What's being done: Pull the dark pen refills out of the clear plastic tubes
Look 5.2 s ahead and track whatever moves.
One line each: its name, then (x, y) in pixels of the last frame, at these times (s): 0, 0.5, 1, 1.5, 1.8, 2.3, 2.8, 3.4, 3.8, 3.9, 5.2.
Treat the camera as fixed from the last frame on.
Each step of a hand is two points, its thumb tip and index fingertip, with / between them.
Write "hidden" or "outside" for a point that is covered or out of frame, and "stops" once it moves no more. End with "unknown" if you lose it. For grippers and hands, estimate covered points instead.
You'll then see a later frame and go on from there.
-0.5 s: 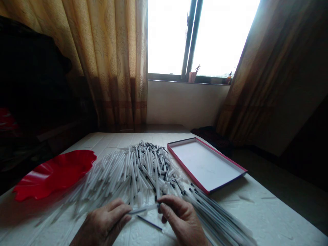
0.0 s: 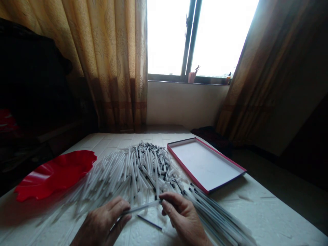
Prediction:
clear plastic pen tube: (142, 207) (142, 207) (142, 207) (141, 207) (142, 208) (137, 195) (138, 200) (130, 216) (151, 223) (148, 219) (116, 196)
dark pen refill: hidden hidden hidden hidden hidden (173, 181) (174, 190) (176, 198) stops
left hand: (129, 215)/(130, 215) (128, 215)/(128, 215) (128, 218)/(127, 217) (125, 214)/(122, 226) (127, 218)/(126, 225) (124, 208)/(125, 205) (125, 208)/(127, 202) (124, 216)/(122, 210) (142, 234)/(144, 235) (141, 235)/(144, 235) (115, 206)/(107, 218)
right hand: (162, 200)/(158, 198) (160, 200)/(159, 197) (161, 200)/(160, 197) (161, 203)/(159, 195) (162, 199)/(157, 201) (192, 176)/(191, 176) (173, 186)/(173, 191) (155, 222)/(148, 220) unknown

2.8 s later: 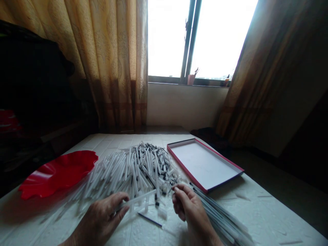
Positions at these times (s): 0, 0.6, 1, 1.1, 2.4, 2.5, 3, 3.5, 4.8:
clear plastic pen tube: (138, 199) (131, 213) (152, 220) (149, 217) (117, 195) (124, 192) hidden hidden hidden
dark pen refill: (174, 188) (175, 195) stops
left hand: (127, 206)/(128, 200) (126, 213)/(124, 208) (143, 231)/(144, 232) (142, 231)/(144, 231) (117, 204)/(109, 216) (116, 198)/(109, 210) (116, 206)/(110, 213) (118, 217)/(118, 218) (121, 210)/(112, 222)
right hand: (173, 185)/(173, 190) (155, 220)/(148, 218) unknown

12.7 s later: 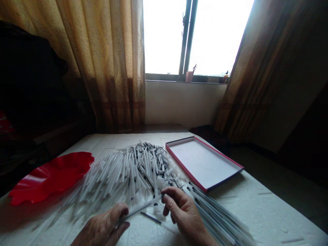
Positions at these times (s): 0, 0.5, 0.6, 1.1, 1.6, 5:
clear plastic pen tube: (141, 208) (140, 200) (141, 202) (142, 205) (135, 200) (129, 218)
dark pen refill: hidden hidden hidden hidden (163, 187) (180, 181)
left hand: (125, 225)/(130, 212) (122, 217)/(127, 208) (121, 219)/(127, 209) (124, 220)/(129, 212) (119, 214)/(123, 202) (124, 226)/(121, 244)
right hand: (161, 194)/(160, 196) (162, 196)/(161, 192) (162, 196)/(160, 191) (161, 196)/(156, 198) (185, 175)/(184, 176) (161, 213)/(156, 207)

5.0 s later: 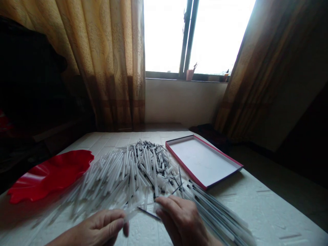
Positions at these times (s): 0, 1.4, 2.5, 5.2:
left hand: (124, 224)/(121, 242) (126, 225)/(137, 221) (134, 232)/(142, 211) (132, 233)/(130, 233)
right hand: (162, 211)/(156, 205) (202, 213)/(198, 213) (172, 225)/(165, 226) (152, 206)/(158, 219)

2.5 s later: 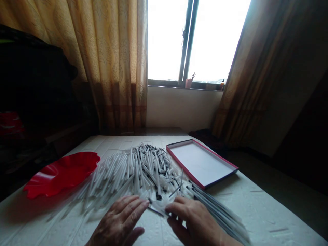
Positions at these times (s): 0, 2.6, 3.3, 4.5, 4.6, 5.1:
clear plastic pen tube with dark refill: hidden (143, 217) (142, 211) (145, 202) stops
left hand: (141, 224)/(148, 205) (138, 226)/(136, 226) (137, 219)/(137, 214) (135, 213)/(137, 206) stops
right hand: (174, 218)/(168, 220) (156, 201)/(161, 213) (159, 195)/(161, 205) (160, 191)/(162, 199) stops

